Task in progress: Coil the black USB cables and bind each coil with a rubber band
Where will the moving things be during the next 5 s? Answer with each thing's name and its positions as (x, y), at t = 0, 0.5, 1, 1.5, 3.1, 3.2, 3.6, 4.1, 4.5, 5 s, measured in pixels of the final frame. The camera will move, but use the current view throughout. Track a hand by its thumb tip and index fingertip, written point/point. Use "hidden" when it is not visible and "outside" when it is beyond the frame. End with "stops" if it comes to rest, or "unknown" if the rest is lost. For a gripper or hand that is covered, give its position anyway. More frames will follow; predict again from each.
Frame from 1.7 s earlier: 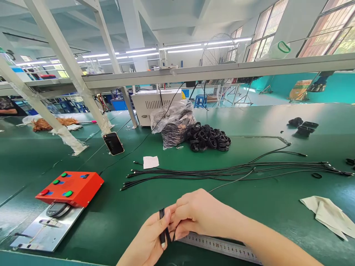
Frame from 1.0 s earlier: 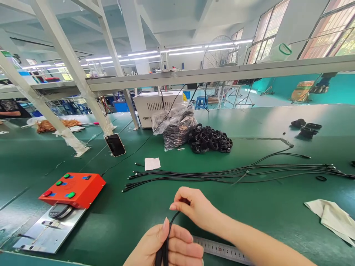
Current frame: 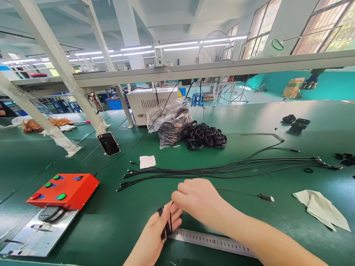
black USB cable: (167, 228) (164, 224) (146, 212) (164, 224) (169, 178) (179, 179) (170, 187) (169, 193) (175, 195) (180, 195)
left hand: (166, 203)/(173, 197) (177, 224)/(182, 214) (140, 195)/(145, 183) (169, 210)/(178, 205) (174, 181)/(180, 171) (173, 182)/(180, 172) (180, 201)/(182, 193) (181, 196)/(183, 179) (188, 206)/(184, 204) (183, 203)/(190, 191)
right hand: (176, 200)/(181, 204) (172, 200)/(175, 206) (198, 233)/(194, 234) (178, 204)/(183, 208) (239, 153)/(231, 153) unknown

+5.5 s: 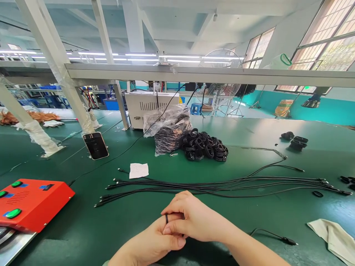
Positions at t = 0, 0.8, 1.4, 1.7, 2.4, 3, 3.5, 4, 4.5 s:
black USB cable: (167, 219) (209, 233) (224, 198) (226, 201) (234, 198) (160, 225) (156, 212) (157, 213) (168, 228)
left hand: (187, 244)/(186, 231) (176, 215)/(185, 200) (157, 197)/(168, 178) (157, 190)/(159, 170) (167, 206)/(176, 186) (172, 206)/(185, 200) (162, 195)/(166, 176) (162, 191)/(170, 179) (173, 201)/(194, 210)
right hand: (168, 223)/(162, 216) (180, 216)/(176, 193) (182, 217)/(182, 222) (179, 239)/(189, 248) (182, 211)/(175, 224) (169, 207)/(162, 208) (173, 250)/(166, 232) (191, 235)/(181, 240) (178, 199)/(179, 203)

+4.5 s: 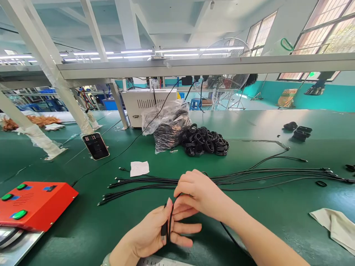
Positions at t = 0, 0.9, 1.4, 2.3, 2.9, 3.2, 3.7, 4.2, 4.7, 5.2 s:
black USB cable: (169, 223) (145, 204) (168, 254) (175, 258) (150, 245) (135, 225) outside (166, 251) (162, 245) outside
left hand: (173, 197)/(194, 205) (156, 214)/(160, 175) (165, 228)/(177, 200) (178, 242)/(192, 229) (142, 218)/(145, 190) (145, 214)/(143, 186) (191, 264)/(200, 232) (183, 253)/(186, 218) (163, 221)/(168, 199) (174, 256)/(191, 251)
right hand: (178, 195)/(179, 199) (174, 196)/(169, 203) (173, 265)/(163, 265) (207, 237)/(211, 245) (200, 249)/(189, 242) unknown

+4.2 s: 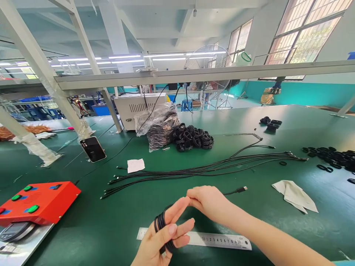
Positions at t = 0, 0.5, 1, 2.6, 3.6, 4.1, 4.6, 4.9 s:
black USB cable: (161, 223) (158, 220) (159, 231) (171, 204) (183, 195) (181, 192) (177, 188) (185, 179)
left hand: (174, 221)/(176, 196) (158, 202)/(161, 186) (166, 223)/(180, 219) unknown
right hand: (186, 198)/(193, 205) (199, 248)/(202, 250) (168, 204)/(174, 208) (178, 217)/(175, 204) (186, 190)/(184, 195) (194, 187)/(189, 191) (222, 169)/(218, 165) (234, 163)/(225, 155)

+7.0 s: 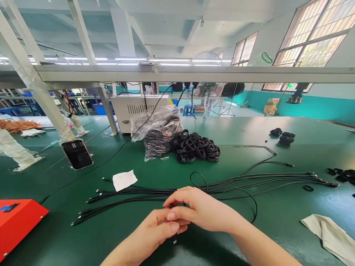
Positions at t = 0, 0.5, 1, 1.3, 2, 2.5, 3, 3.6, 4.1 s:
black USB cable: (206, 188) (206, 192) (208, 195) (210, 194) (233, 198) (235, 191) (225, 201) (212, 216) (201, 203)
left hand: (183, 226)/(194, 218) (179, 256)/(190, 230) (185, 247)/(189, 234) (186, 243)/(189, 238) (143, 187)/(151, 170) (169, 217)/(185, 207) (175, 219)/(185, 214) (164, 205)/(169, 181) (166, 253)/(181, 198)
right hand: (174, 208)/(167, 211) (166, 220)/(165, 225) (159, 227)/(164, 227) (160, 227)/(164, 222) (173, 239)/(183, 251) (175, 201)/(171, 207) (167, 205)/(163, 212) (177, 250)/(178, 249) (176, 249)/(175, 253)

